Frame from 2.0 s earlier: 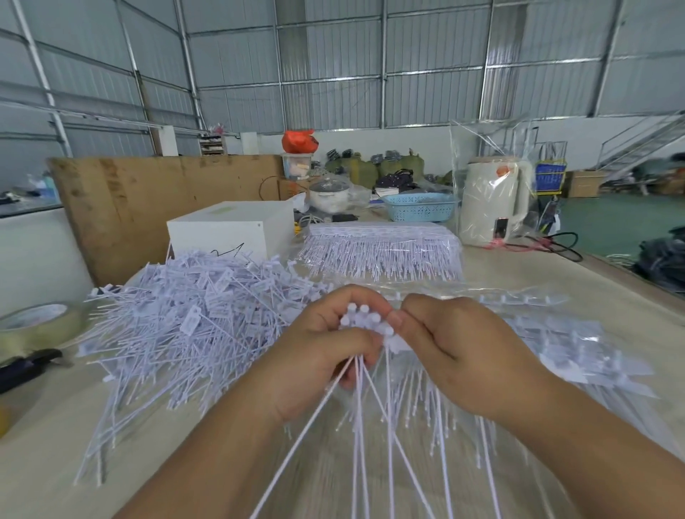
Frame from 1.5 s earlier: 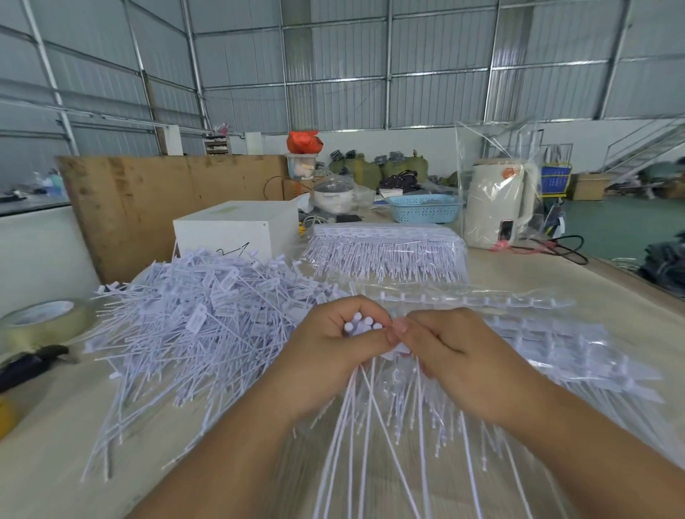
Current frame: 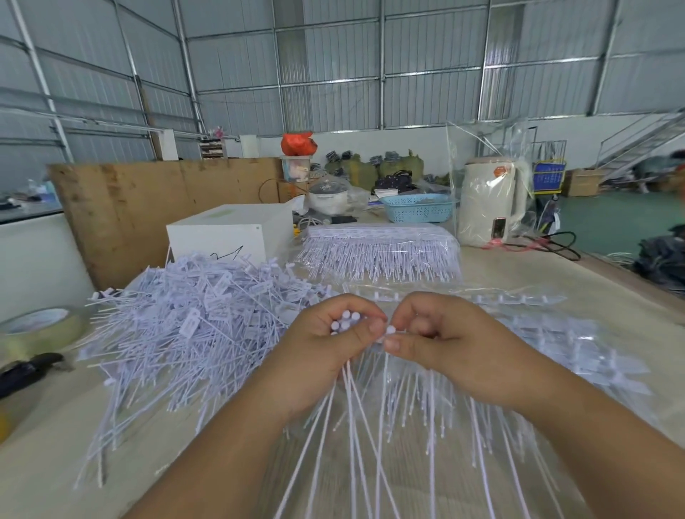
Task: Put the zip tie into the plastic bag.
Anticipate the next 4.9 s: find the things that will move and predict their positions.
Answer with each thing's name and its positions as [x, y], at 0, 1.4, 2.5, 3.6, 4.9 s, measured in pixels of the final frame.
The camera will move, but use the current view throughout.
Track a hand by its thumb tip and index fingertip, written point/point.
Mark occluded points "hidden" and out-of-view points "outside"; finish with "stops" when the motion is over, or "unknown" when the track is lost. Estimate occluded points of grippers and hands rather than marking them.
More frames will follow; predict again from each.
bunch of white zip ties: [366, 375] [348, 353] [337, 339] [355, 376] [343, 349]
left hand: [382, 326]/[385, 328] [363, 305]/[337, 309] [336, 286]/[325, 285] [383, 351]/[381, 337] [327, 288]/[323, 285]
right hand: [382, 340]/[393, 336] [390, 293]/[408, 325] [432, 256]/[444, 298] [379, 354]/[391, 361] [362, 309]/[363, 337]

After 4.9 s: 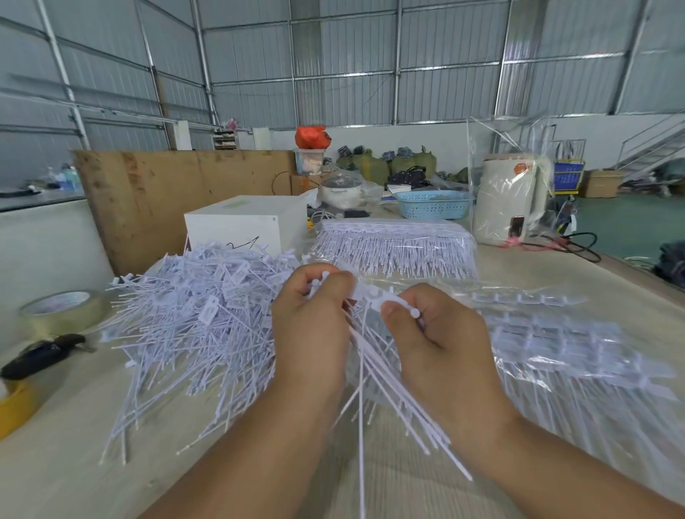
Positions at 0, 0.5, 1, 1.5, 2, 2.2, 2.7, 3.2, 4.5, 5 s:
bunch of white zip ties: [366, 340] [351, 347] [368, 337] [367, 359] [382, 374] [375, 372] [374, 358] [378, 363] [385, 362] [386, 359]
left hand: [350, 278]/[348, 276] [372, 301]/[367, 294] [369, 283]/[365, 282] [401, 324]/[392, 307] [417, 359]/[426, 318] [404, 352]/[420, 319] [390, 315]/[393, 306] [399, 314]/[402, 318] [415, 327]/[414, 319] [377, 272]/[406, 299]
right hand: [386, 301]/[387, 329] [384, 325]/[408, 353] [376, 307]/[368, 340] [393, 332]/[437, 343] [398, 355]/[410, 351] [408, 340]/[405, 349] [401, 311]/[414, 358] [399, 330]/[430, 365] [394, 315]/[419, 336] [381, 320]/[372, 317]

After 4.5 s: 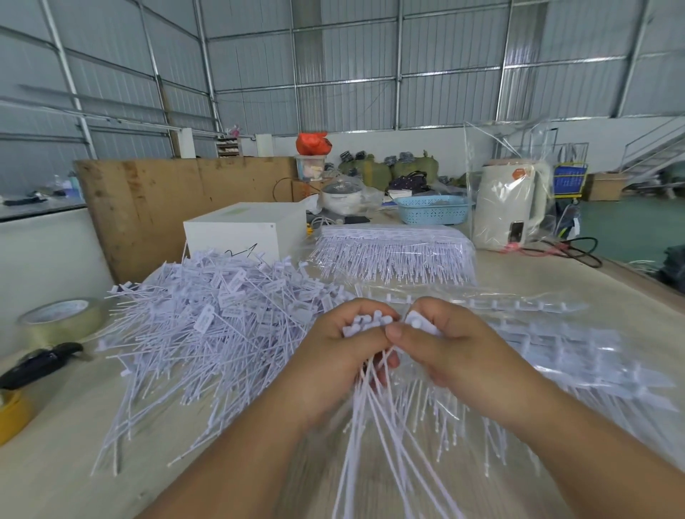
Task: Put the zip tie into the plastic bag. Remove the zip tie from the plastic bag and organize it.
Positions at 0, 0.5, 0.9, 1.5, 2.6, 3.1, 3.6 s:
bunch of white zip ties: [375, 372] [377, 369] [378, 378] [419, 338] hidden hidden hidden
clear plastic bag of zip ties: [535, 366] [535, 366] [535, 366] [535, 366] [508, 366] [494, 373] [499, 370]
left hand: [405, 336]/[405, 328] [366, 282]/[398, 308] [364, 294]/[385, 289] [421, 366]/[423, 350] [366, 321]/[362, 308] [338, 310]/[344, 323] [350, 304]/[356, 337]
right hand: [384, 325]/[409, 346] [372, 329]/[363, 326] [359, 364]/[355, 333] [410, 304]/[441, 276] [414, 355]/[392, 346] [352, 407]/[360, 403] [395, 363]/[383, 339]

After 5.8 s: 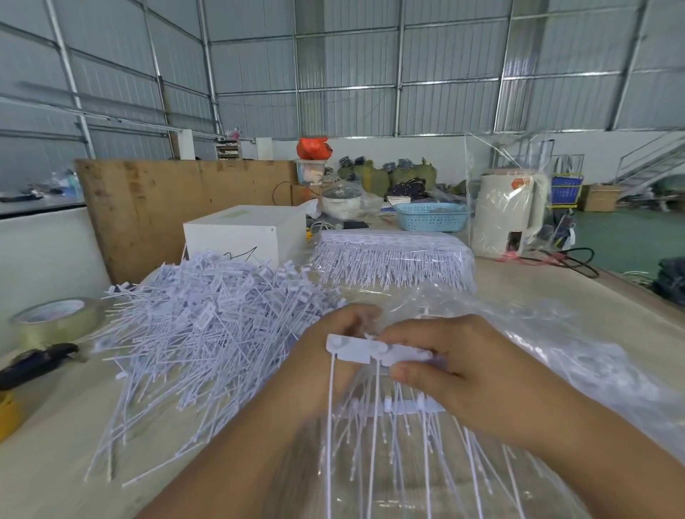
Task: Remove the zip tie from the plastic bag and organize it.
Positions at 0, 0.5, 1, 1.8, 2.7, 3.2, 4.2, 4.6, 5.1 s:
strip of white zip ties: [401, 358] [387, 350] [405, 355] [391, 338] [363, 305] [363, 288] [372, 310] [395, 323] [399, 326]
right hand: [389, 368]/[369, 357] [378, 362]/[374, 364] [398, 354]/[431, 371] [400, 332]/[448, 360] [406, 321]/[436, 343] [425, 295]/[434, 275] [390, 328]/[388, 285] [434, 325]/[410, 326] [413, 315]/[437, 350]

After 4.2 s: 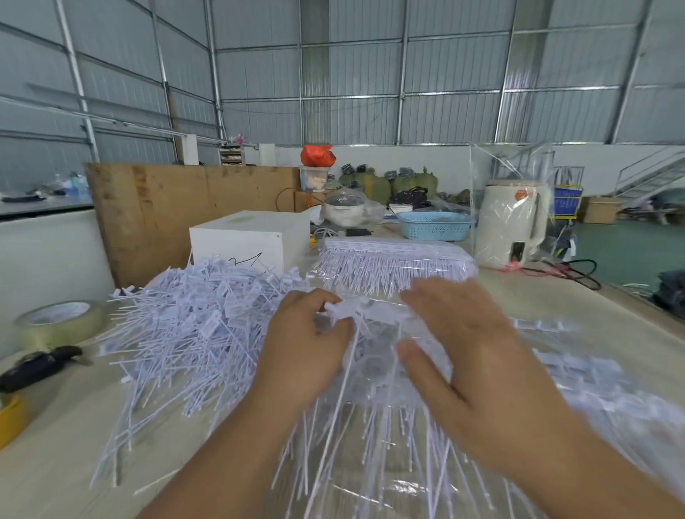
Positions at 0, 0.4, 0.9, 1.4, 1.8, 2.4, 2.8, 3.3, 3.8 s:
strip of white zip ties: [380, 319] [403, 332] [408, 336] [415, 353] [406, 377] [424, 357] [413, 358] [414, 378] [421, 357]
left hand: [348, 312]/[353, 306] [364, 315]/[372, 291] [386, 333]/[396, 288] [400, 354]/[411, 332] [402, 380]/[392, 373] [411, 330]/[411, 332] [396, 320]/[385, 347] [422, 321]/[428, 381] [398, 291]/[385, 365]
right hand: [402, 338]/[398, 294] [442, 335]/[419, 336] [423, 325]/[446, 360] [414, 346]/[439, 367] [398, 379]/[413, 387] [416, 362]/[435, 377] [422, 365]/[442, 386] [411, 384]/[422, 381] [437, 335]/[465, 373]

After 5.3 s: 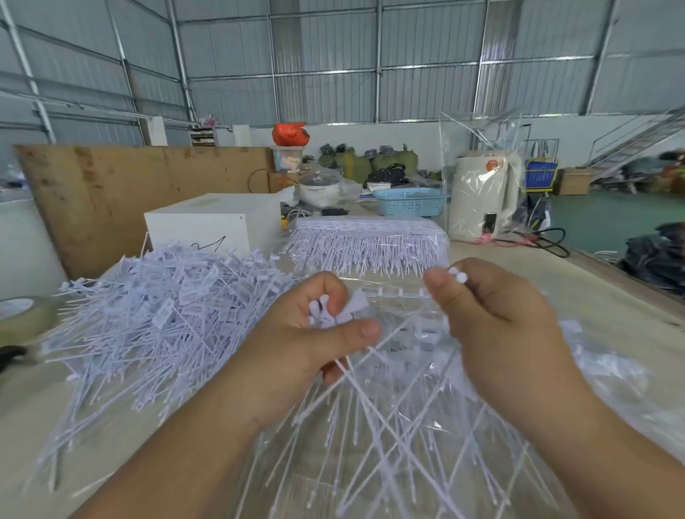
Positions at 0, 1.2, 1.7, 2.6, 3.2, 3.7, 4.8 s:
strip of white zip ties: [380, 332] [364, 322] [372, 351] [382, 357] [362, 315] [377, 362] [383, 344]
left hand: [380, 342]/[334, 329] [399, 358]/[351, 332] [403, 388]/[398, 364] [387, 367]/[388, 362] [369, 320]/[344, 308] [381, 386]/[405, 354] [387, 347]/[395, 333]
right hand: [428, 271]/[454, 319] [385, 316]/[397, 339] [385, 379]/[371, 315] [376, 388]/[364, 332] [415, 294]/[449, 338] [378, 383]/[418, 393] [372, 372]/[393, 332]

